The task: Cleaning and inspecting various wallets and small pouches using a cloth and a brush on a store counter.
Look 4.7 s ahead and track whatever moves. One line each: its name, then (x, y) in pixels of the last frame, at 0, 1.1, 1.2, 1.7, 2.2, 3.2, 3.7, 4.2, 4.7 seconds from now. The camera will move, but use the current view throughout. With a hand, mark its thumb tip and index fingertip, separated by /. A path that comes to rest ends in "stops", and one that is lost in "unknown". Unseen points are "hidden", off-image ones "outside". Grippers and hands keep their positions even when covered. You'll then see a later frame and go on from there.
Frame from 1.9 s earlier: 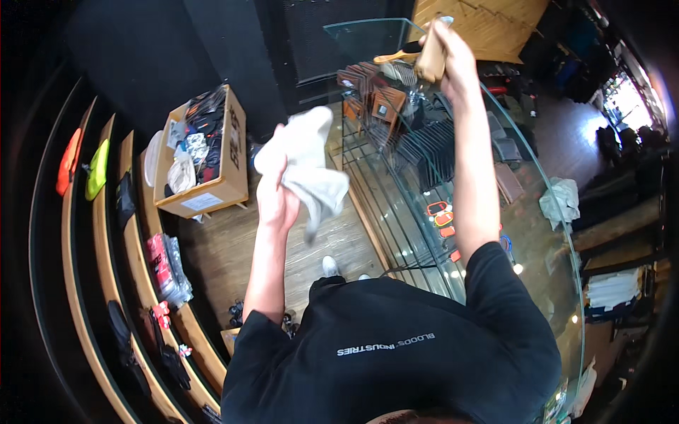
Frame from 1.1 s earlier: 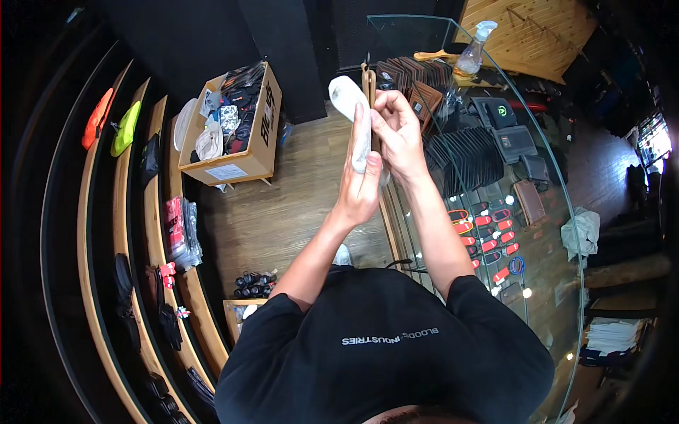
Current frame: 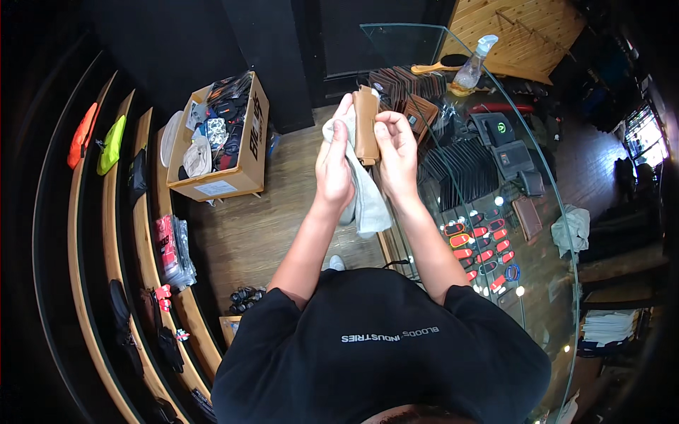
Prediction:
light grey cloth: (359, 180) (349, 191) (351, 190) (377, 204) (344, 160) (380, 189) (368, 196) (359, 181) (355, 173)
tan leather key pouch: (366, 125) (421, 103) (421, 105) (439, 114) (432, 126) (406, 136) (404, 147) (404, 143) (399, 171)
left hand: (336, 121)/(350, 98) (314, 150)/(330, 137) (330, 152)/(345, 147) (388, 171)/(385, 169) (374, 142)/(376, 136) (386, 135)/(392, 124) (397, 162)/(393, 156) (398, 149)/(396, 150) (395, 170)/(394, 168)
right hand: (379, 126)/(379, 116) (428, 108)/(425, 96) (423, 107)/(421, 96) (433, 106)/(435, 108) (436, 115)/(427, 122) (411, 126)/(420, 115) (408, 149)/(443, 113) (424, 134)/(442, 118) (417, 179)/(432, 178)

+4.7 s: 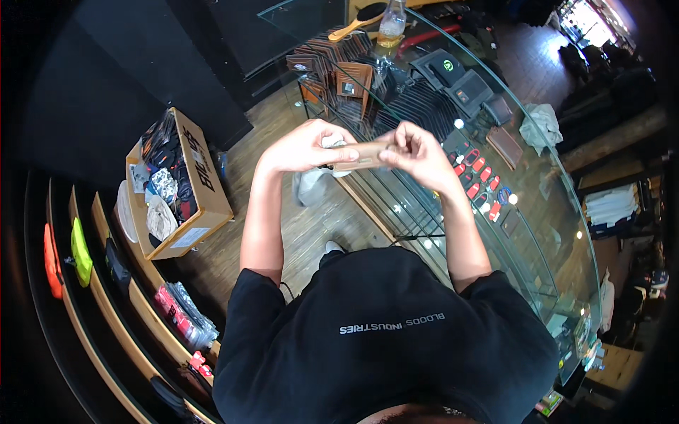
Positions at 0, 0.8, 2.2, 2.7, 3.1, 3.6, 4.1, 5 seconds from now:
light grey cloth: (316, 178) (384, 232) (430, 276) (438, 279) (433, 277) (425, 273) (414, 266) (335, 178)
tan leather key pouch: (361, 156) (406, 207) (510, 231) (511, 228) (510, 225) (508, 222) (511, 223) hidden
left hand: (356, 158)/(354, 154) (396, 203)/(400, 204) (452, 257)/(446, 252) (456, 260)/(451, 257) (451, 257)/(446, 254) (443, 252)/(438, 249) (428, 240)/(430, 242) (298, 155)/(313, 155)
right hand: (382, 156)/(399, 149) (412, 215)/(405, 215) (505, 239)/(511, 232) (508, 231)/(511, 227) (506, 230)/(510, 225) (505, 228)/(510, 224) (509, 240)/(513, 245) (492, 116)/(514, 107)

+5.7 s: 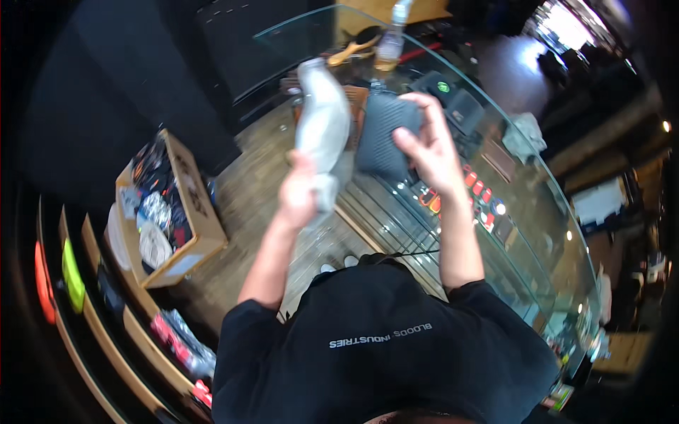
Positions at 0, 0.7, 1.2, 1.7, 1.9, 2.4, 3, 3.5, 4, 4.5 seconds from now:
light grey cloth: (321, 132) (304, 148) (329, 187) (334, 195) (329, 197) (341, 219) (279, 228) (313, 182) (356, 223) (333, 209)
black textured wallet: (386, 136) hidden hidden (307, 118) (301, 112) (304, 124) (365, 123) (376, 87) (366, 101) (356, 116)
left hand: (306, 155)/(325, 131) (359, 151)/(343, 96) (323, 154)/(283, 108) (294, 151)/(289, 108) (307, 166)/(294, 117) (290, 153)/(275, 96) (182, 210)/(197, 167) (393, 202)/(353, 138) (390, 121)/(361, 64) (252, 169)/(285, 128)
right hand: (403, 127)/(411, 98) (328, 127)/(309, 103) (308, 117)/(283, 112) (327, 86)/(302, 82) (299, 128)/(292, 91) (305, 126)/(283, 107) (362, 97)/(308, 69) (415, 45)/(355, 28) (392, 84)/(334, 59) (409, 80)/(345, 25)

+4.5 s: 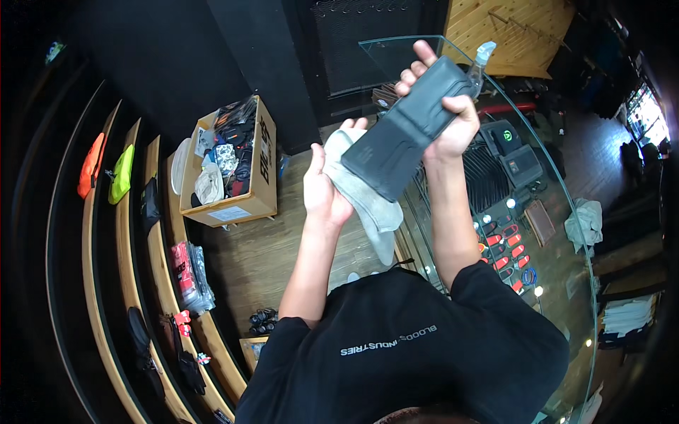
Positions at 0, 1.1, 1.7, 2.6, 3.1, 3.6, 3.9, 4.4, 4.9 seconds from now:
light grey cloth: (366, 201) (341, 176) (329, 162) (352, 180) (386, 228) (405, 295) (385, 274) (353, 252) (315, 226)
black textured wallet: (408, 127) (336, 145) (359, 129) (338, 205) (380, 260) (552, 309) (556, 288) (550, 291) (550, 291)
brown leather wallet: (539, 220) (539, 220) (539, 220) (539, 220) (539, 220) (539, 220) (539, 220) (544, 209) (314, 195)
left hand: (313, 143)/(350, 121) (281, 138)/(301, 114) (337, 158)/(327, 128) (319, 177)/(337, 169) (352, 220)/(364, 223) (388, 252)/(397, 251) (371, 246)/(373, 254) (298, 222)/(321, 214) (270, 205)/(315, 182)
right hand: (454, 105)/(415, 48) (356, 148)/(359, 122) (378, 124)/(370, 123) (350, 236)/(366, 196) (376, 284)/(396, 273) (521, 313)/(537, 313) (538, 280)/(555, 274) (545, 225)/(555, 206) (313, 245)/(344, 213)

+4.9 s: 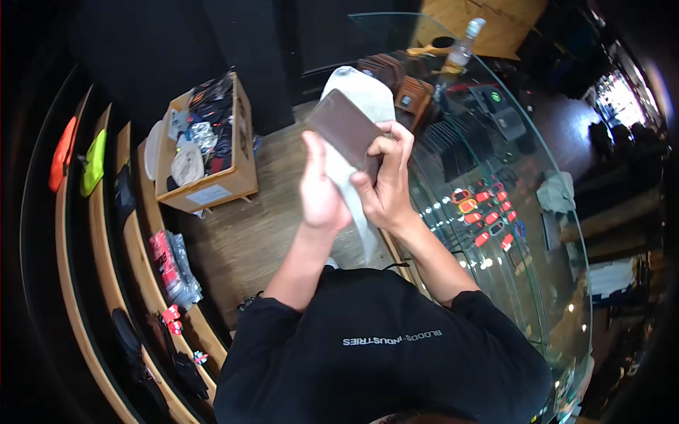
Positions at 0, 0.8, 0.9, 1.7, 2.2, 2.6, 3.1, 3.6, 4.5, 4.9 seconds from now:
light grey cloth: (350, 159) (264, 130) (268, 129) (374, 121) (359, 98) (326, 130) (374, 89) (375, 136) (318, 136) (321, 126)
brown leather wallet: (345, 129) (337, 130) (324, 114) (376, 74) (350, 80) (360, 61) (388, 65) (376, 70) (369, 90) (338, 108)
left hand: (300, 139)/(348, 115) (225, 130)/(252, 87) (271, 102)/(285, 68) (408, 108)/(393, 70) (377, 106)/(371, 78) (277, 98)/(306, 82) (389, 122)/(378, 89) (394, 102)/(385, 74) (270, 108)/(294, 92) (282, 99)/(306, 86)
right hand: (350, 178)/(379, 144) (327, 138)/(345, 84) (328, 139)/(343, 76) (403, 67)/(371, 59) (370, 60)/(344, 61) (384, 49)/(374, 42) (387, 42)/(367, 29) (403, 62)/(354, 48) (390, 72)/(363, 64) (348, 93)/(343, 80)

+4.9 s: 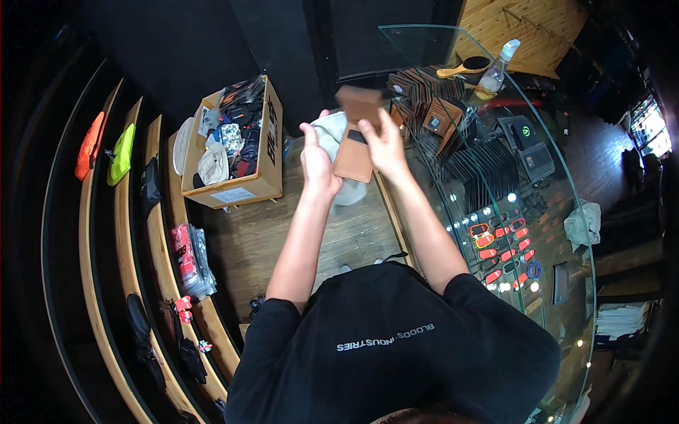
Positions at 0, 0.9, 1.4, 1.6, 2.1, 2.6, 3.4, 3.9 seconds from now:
light grey cloth: (337, 154) (372, 213) (387, 241) (392, 247) (454, 246) (434, 276) (465, 324) (435, 317)
black textured wallet: (561, 284) (561, 284) (561, 284) (561, 284) (561, 284) (561, 284) (563, 281) (546, 297)
brown leather wallet: (356, 136) (414, 183) (427, 215) (421, 223) (407, 211) (422, 244) (484, 293) (473, 299)
left hand: (298, 125)/(325, 110) (359, 159)/(389, 171) (416, 204)/(427, 215) (415, 208)/(427, 213) (408, 194)/(443, 185) (425, 219)/(444, 214) (483, 293)/(489, 280) (471, 299)/(474, 286)
right hand: (366, 121)/(362, 106) (421, 179)/(420, 170) (436, 210)/(445, 196) (443, 212)/(448, 209) (433, 246)/(437, 241) (425, 249)/(443, 215) (556, 282)/(569, 273) (523, 312)/(552, 288)

